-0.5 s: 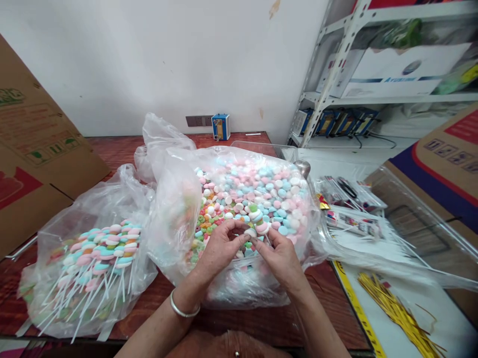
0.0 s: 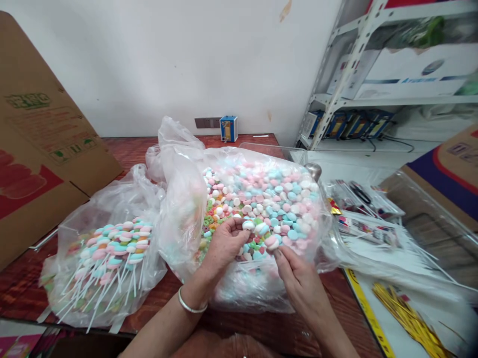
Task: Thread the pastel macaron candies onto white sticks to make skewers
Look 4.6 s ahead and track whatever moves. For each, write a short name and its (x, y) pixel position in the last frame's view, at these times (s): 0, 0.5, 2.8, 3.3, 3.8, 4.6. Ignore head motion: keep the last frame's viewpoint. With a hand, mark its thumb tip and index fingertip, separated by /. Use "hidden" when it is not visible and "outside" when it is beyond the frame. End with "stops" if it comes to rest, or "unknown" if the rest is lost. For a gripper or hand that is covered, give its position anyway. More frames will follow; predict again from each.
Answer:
macaron candy skewer: (267, 236) (259, 250) (123, 235) hidden hidden hidden
white stick for candy skewer: hidden hidden hidden (253, 246) (285, 229) (252, 217)
left hand: (256, 230)/(251, 224) (249, 228)/(246, 220) (142, 228)/(132, 217) (241, 240)/(242, 234) (222, 221)/(226, 211) (243, 237)/(246, 235)
right hand: (273, 251)/(269, 263) (270, 268)/(267, 286) (259, 258)/(256, 262) (269, 253)/(263, 250) (284, 243)/(279, 231) (252, 223)/(249, 228)

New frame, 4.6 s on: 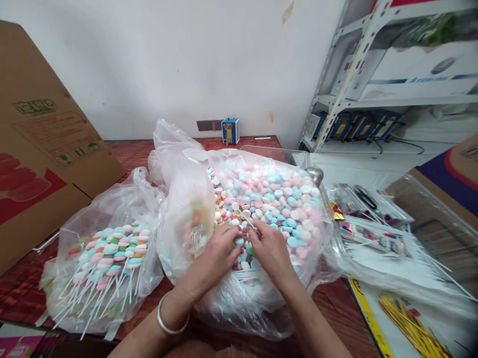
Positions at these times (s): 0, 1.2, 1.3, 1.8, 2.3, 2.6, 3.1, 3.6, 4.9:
white stick for candy skewer: (250, 223) (243, 224) (239, 229) (241, 240) (240, 239) (242, 237) (256, 250) (253, 244) (248, 241)
white and blue macaron candy: hidden (229, 220) (227, 218) (230, 217) (234, 221) (239, 229) (253, 246) (249, 241) (244, 238)
left hand: (241, 244)/(244, 241) (236, 220)/(233, 212) (233, 218)/(230, 211) (234, 220)/(231, 211) (238, 225)/(237, 216) (240, 233)/(243, 223) (226, 230)/(232, 225) (230, 233)/(234, 231) (233, 237)/(238, 234)
right hand: (251, 229)/(247, 234) (243, 230)/(238, 229) (248, 235)/(241, 237) (248, 257)/(246, 277) (242, 250)/(235, 265) (241, 246)/(238, 262) (273, 259)/(261, 250) (269, 251)/(262, 252) (263, 246)/(258, 250)

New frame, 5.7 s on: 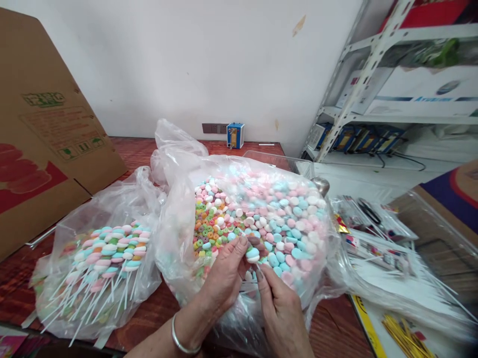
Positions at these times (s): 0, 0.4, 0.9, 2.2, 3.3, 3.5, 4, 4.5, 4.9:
white stick for candy skewer: (255, 260) (265, 244) (253, 214) (268, 232) (257, 261) (257, 262) (255, 252) (254, 250) (252, 274)
white and blue macaron candy: (252, 256) (264, 241) (252, 211) (267, 230) (259, 264) (258, 262) (255, 254) (255, 252) (255, 276)
green gummy ring: (249, 247) hidden hidden (266, 224) (255, 256) (255, 255) (252, 246) (251, 247) (248, 271)
pink macaron candy: hidden hidden hidden (256, 237) (245, 232) (246, 233) (249, 237) (247, 242) (242, 267)
left hand: (248, 236)/(258, 240) (254, 223)/(259, 222) (244, 214)/(249, 215) (264, 245)/(264, 236) (251, 237)/(250, 229) (250, 240)/(251, 229) (250, 243)/(254, 233) (213, 236)/(221, 231) (227, 259)/(232, 261)
right hand: (260, 274)/(247, 270) (266, 248)/(257, 257) (256, 224)/(250, 224) (258, 240)/(258, 239) (261, 271)/(251, 284) (260, 267)/(248, 279) (255, 259)/(250, 275) (261, 259)/(259, 271) (264, 284)/(266, 298)

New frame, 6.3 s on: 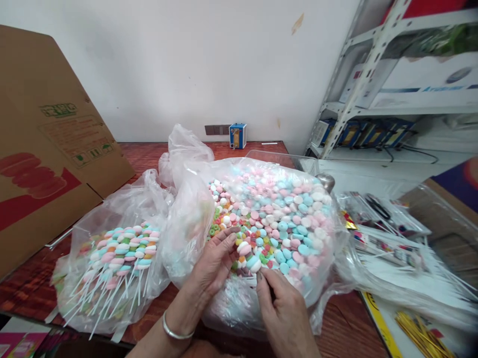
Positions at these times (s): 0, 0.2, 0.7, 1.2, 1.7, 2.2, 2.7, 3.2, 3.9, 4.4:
white stick for candy skewer: (252, 260) (255, 258) (252, 262) (254, 262) (254, 261) (272, 241) (280, 220) (287, 228) (272, 253) (274, 254)
white and blue macaron candy: (254, 264) (256, 262) (254, 267) (256, 267) (255, 265) (273, 244) (282, 220) (288, 232) (276, 262) (279, 263)
green gummy ring: (249, 256) (252, 254) (250, 259) (253, 260) (251, 258) (263, 246) (275, 235) (286, 225) (273, 254) (275, 256)
pink macaron candy: (244, 249) (248, 248) (247, 251) (249, 252) (247, 250) (267, 233) (275, 226) (285, 218) (270, 246) (271, 248)
green gummy ring: (238, 242) (243, 241) (243, 244) (245, 245) (246, 243) (260, 231) (272, 221) (282, 212) (265, 239) (267, 240)
blue macaron candy: hidden hidden hidden hidden hidden hidden hidden (274, 238) (259, 225) (263, 229)
left hand: (239, 235)/(238, 230) (242, 236)/(239, 232) (240, 236)/(237, 237) (241, 234)/(244, 233) (247, 233)/(252, 237) (257, 231)/(265, 233) (267, 224)/(271, 221) (280, 233)/(282, 234) (266, 227)/(261, 219) (268, 236)/(266, 222)
right hand: (263, 275)/(256, 287) (262, 274)/(257, 289) (257, 276)/(253, 291) (258, 276)/(254, 290) (267, 279)/(256, 283) (272, 257)/(267, 264) (283, 231)/(281, 228) (276, 241)/(275, 241) (278, 268)/(268, 283) (279, 267)/(268, 280)

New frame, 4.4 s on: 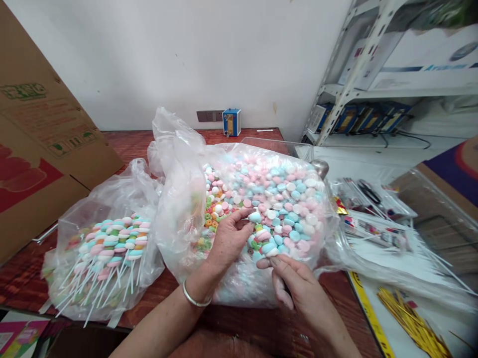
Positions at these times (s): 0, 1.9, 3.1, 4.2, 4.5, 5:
white stick for candy skewer: hidden hidden (250, 245) (284, 224) (284, 232) (264, 234)
pink and white macaron candy: hidden hidden hidden (258, 215) (265, 227) (253, 216)
right hand: (269, 254)/(259, 266) (257, 262)/(257, 266) (262, 254)/(257, 247) (271, 221)/(266, 222) (270, 227)/(265, 228) (275, 251)/(263, 243)

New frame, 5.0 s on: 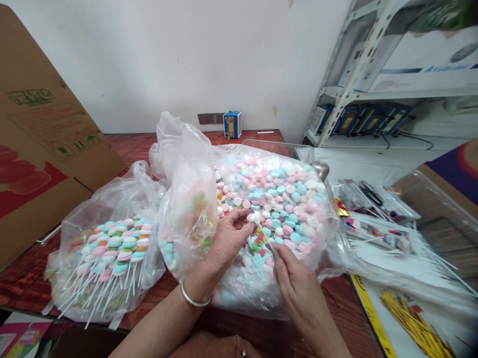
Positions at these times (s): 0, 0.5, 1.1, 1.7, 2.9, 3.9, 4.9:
white stick for candy skewer: (264, 236) (262, 240) (259, 245) (238, 224) (224, 225) (222, 226) (266, 212)
pink and white macaron candy: (253, 218) (252, 218) (256, 233) (234, 222) (219, 223) (218, 222) (265, 208)
left hand: (262, 223)/(256, 215) (258, 223)/(254, 213) (255, 238)/(262, 228) (209, 223)/(213, 220) (200, 224)/(205, 220) (207, 217)/(210, 218) (254, 218)/(262, 215)
right hand: (275, 252)/(263, 245) (271, 261)/(262, 267) (263, 252)/(258, 264) (250, 232)/(246, 234) (234, 229)/(231, 234) (228, 232)/(223, 241) (269, 222)/(266, 223)

